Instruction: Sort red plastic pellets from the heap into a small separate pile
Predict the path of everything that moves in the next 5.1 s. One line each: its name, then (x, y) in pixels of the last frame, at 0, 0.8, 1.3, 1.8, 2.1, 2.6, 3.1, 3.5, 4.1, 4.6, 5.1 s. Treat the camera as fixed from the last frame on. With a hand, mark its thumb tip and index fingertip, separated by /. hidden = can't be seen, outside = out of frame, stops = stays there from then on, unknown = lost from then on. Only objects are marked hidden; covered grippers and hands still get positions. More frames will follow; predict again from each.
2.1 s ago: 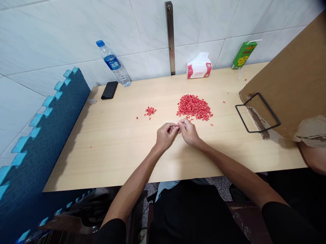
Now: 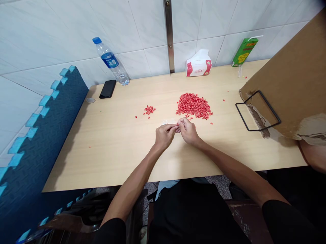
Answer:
small red plastic pellet: (177, 125) (177, 126) (177, 126) (177, 126) (177, 125) (178, 124) (176, 124) (145, 110) hidden hidden hidden
left hand: (177, 127)/(178, 126) (176, 127)/(178, 127) (176, 127)/(178, 127) (176, 127)/(178, 127) (176, 127)/(178, 127) (178, 128)/(178, 125) (175, 126)/(175, 125) (146, 111)/(146, 111) (163, 122)/(163, 120) (169, 130)/(172, 127) (181, 135)/(180, 127)
right hand: (178, 122)/(178, 125) (178, 122)/(178, 125) (178, 122)/(178, 126) (177, 123)/(177, 126) (177, 122)/(177, 126) (179, 122)/(179, 125) (178, 123)/(178, 125) (188, 116)/(188, 119) (180, 122)/(183, 120) (186, 118)/(185, 119) (189, 115)/(188, 116)

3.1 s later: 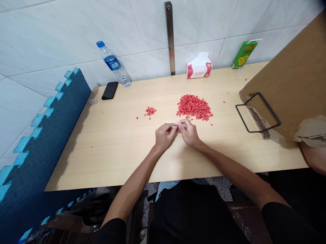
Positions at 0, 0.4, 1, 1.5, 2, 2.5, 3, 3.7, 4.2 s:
small red plastic pellet: (177, 125) (146, 112) hidden hidden hidden hidden hidden hidden hidden
small red plastic pellet: hidden hidden hidden (186, 118) (187, 117) (188, 117) (187, 117) (177, 126) (176, 126)
left hand: (175, 127)/(176, 126) (147, 112)/(147, 112) (164, 123)/(164, 121) (170, 131)/(172, 128) (181, 136)/(180, 128) (181, 132)/(180, 128) (172, 126)/(173, 127) stops
right hand: (178, 124)/(179, 126) (189, 117)/(188, 120) (181, 123)/(183, 121) (187, 119)/(186, 120) (189, 117)/(188, 118) (189, 116)/(189, 117) (188, 116)/(188, 117) (179, 126)/(178, 125) (176, 128)/(178, 126)

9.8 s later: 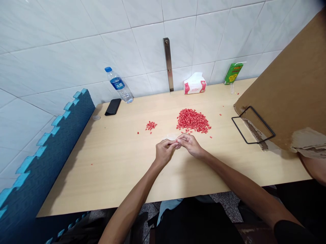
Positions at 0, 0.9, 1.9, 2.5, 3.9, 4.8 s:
small red plastic pellet: (177, 140) (177, 140) (177, 141) (177, 140) (146, 127) hidden
left hand: (177, 143)/(177, 144) (178, 143)/(177, 144) (177, 143)/(177, 144) (177, 143)/(177, 143) (144, 128)/(144, 128) (177, 149)/(179, 140)
right hand: (178, 141)/(177, 141) (178, 141)/(177, 141) (178, 141)/(177, 141) (178, 141)/(177, 142) (191, 128)/(193, 133) (196, 146)/(197, 145)

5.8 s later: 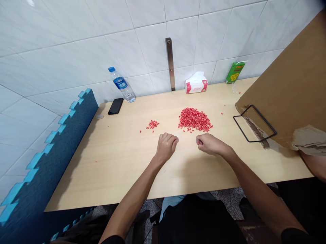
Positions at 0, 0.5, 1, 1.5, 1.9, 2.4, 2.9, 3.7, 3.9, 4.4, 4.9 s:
small red plastic pellet: (198, 144) (198, 136) (195, 135) (194, 134) (191, 135) (183, 136) (184, 136) (183, 140) stops
right hand: (203, 146)/(201, 147) (199, 139)/(198, 138) (198, 139)/(196, 137) (196, 137)/(194, 134) (193, 138)/(190, 136) (183, 138)/(184, 137) (185, 136)/(185, 136) (183, 141)/(184, 139) (183, 142)/(185, 142) (184, 139)/(186, 140) (183, 139)/(185, 140)

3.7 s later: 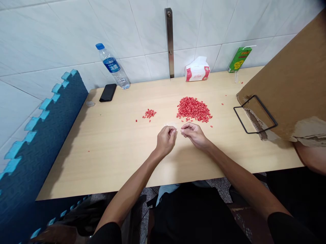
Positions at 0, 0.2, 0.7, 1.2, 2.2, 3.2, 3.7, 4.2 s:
left hand: (174, 131)/(176, 131) (175, 132)/(176, 133) (178, 134)/(179, 135) (179, 135)/(180, 136) (182, 136)/(182, 136) (177, 132)/(178, 132) (176, 132)/(177, 131) (177, 133)/(179, 135)

